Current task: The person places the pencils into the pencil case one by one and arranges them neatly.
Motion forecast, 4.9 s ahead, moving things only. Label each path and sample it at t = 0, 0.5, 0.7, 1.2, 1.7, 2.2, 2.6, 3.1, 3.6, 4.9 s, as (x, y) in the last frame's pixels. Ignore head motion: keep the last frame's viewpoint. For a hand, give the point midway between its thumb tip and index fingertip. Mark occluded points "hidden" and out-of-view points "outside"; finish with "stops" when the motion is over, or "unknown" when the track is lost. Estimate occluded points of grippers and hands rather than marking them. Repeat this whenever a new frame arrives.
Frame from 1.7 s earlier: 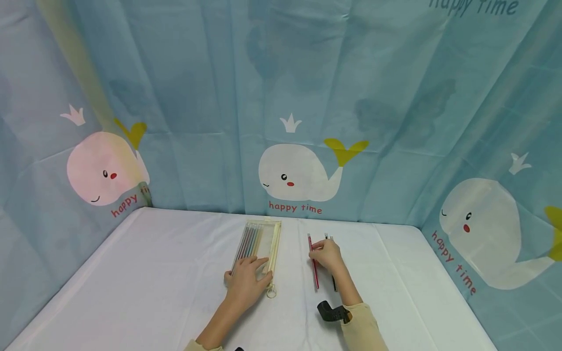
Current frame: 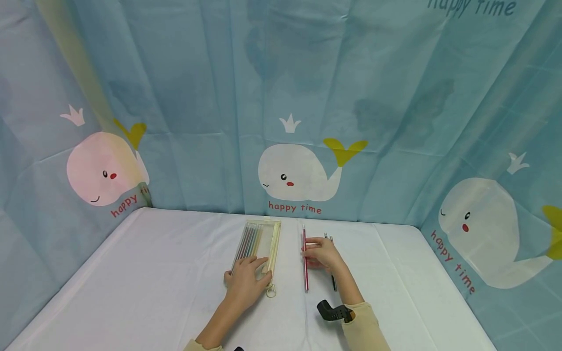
red striped pencil: (306, 259) (301, 257) (299, 257) (294, 259) (290, 260) (285, 260) (280, 259) (275, 257) (271, 256) hidden
right hand: (298, 249) (294, 248) (292, 248) (287, 249) (283, 251) (277, 251) (272, 249) (268, 245) (266, 244) (291, 246)

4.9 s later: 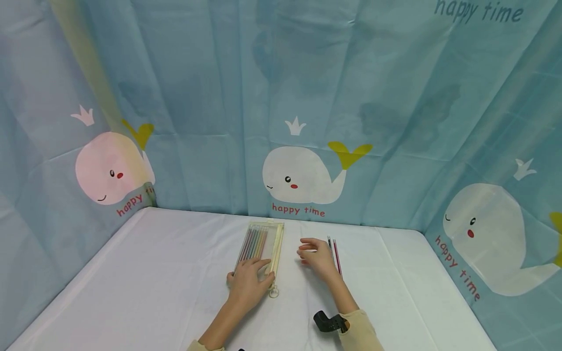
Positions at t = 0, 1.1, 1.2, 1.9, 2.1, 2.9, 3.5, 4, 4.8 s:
dark green striped pencil: (334, 264) (334, 264) (334, 264) (331, 266) (330, 267) (322, 267) (321, 267) (321, 267) (314, 264)
right hand: (294, 248) (322, 245) (323, 245) (322, 251) (321, 253) (314, 258) (315, 257) (316, 258) (307, 250)

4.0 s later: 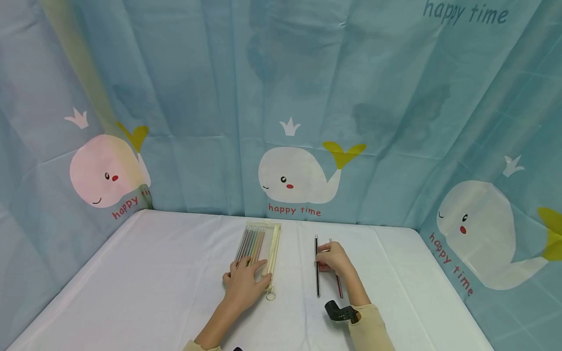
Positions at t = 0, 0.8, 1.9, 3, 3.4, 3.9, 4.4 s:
dark green striped pencil: (317, 266) (310, 263) (296, 261) (278, 261) (274, 258) (272, 258) hidden
right hand: (312, 257) (303, 249) (289, 250) (271, 248) (269, 247) (267, 246) (276, 248)

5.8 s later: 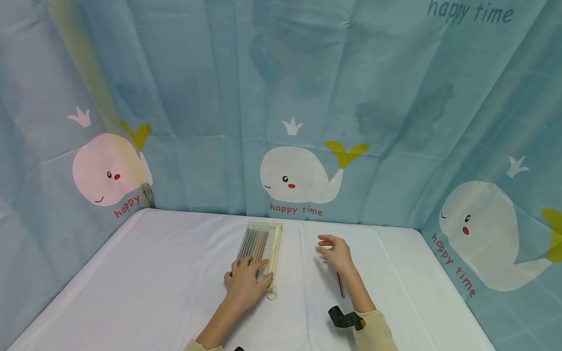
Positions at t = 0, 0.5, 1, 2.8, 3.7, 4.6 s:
red striped pencil: (338, 269) (338, 269) (338, 268) (337, 267) (330, 267) (316, 264)
right hand: (314, 245) (327, 246) (329, 254) (330, 255) (323, 253) (311, 249)

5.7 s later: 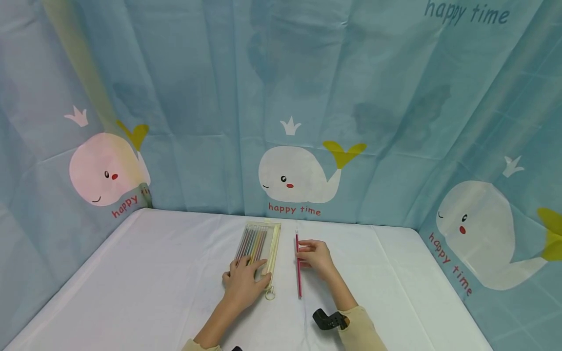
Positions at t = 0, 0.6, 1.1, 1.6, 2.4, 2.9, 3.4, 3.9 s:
red striped pencil: (299, 265) (290, 264) (283, 263) (278, 261) (271, 259) (269, 259) hidden hidden
right hand: (291, 251) (283, 249) (276, 249) (272, 247) (268, 244) (268, 244) (279, 243) unknown

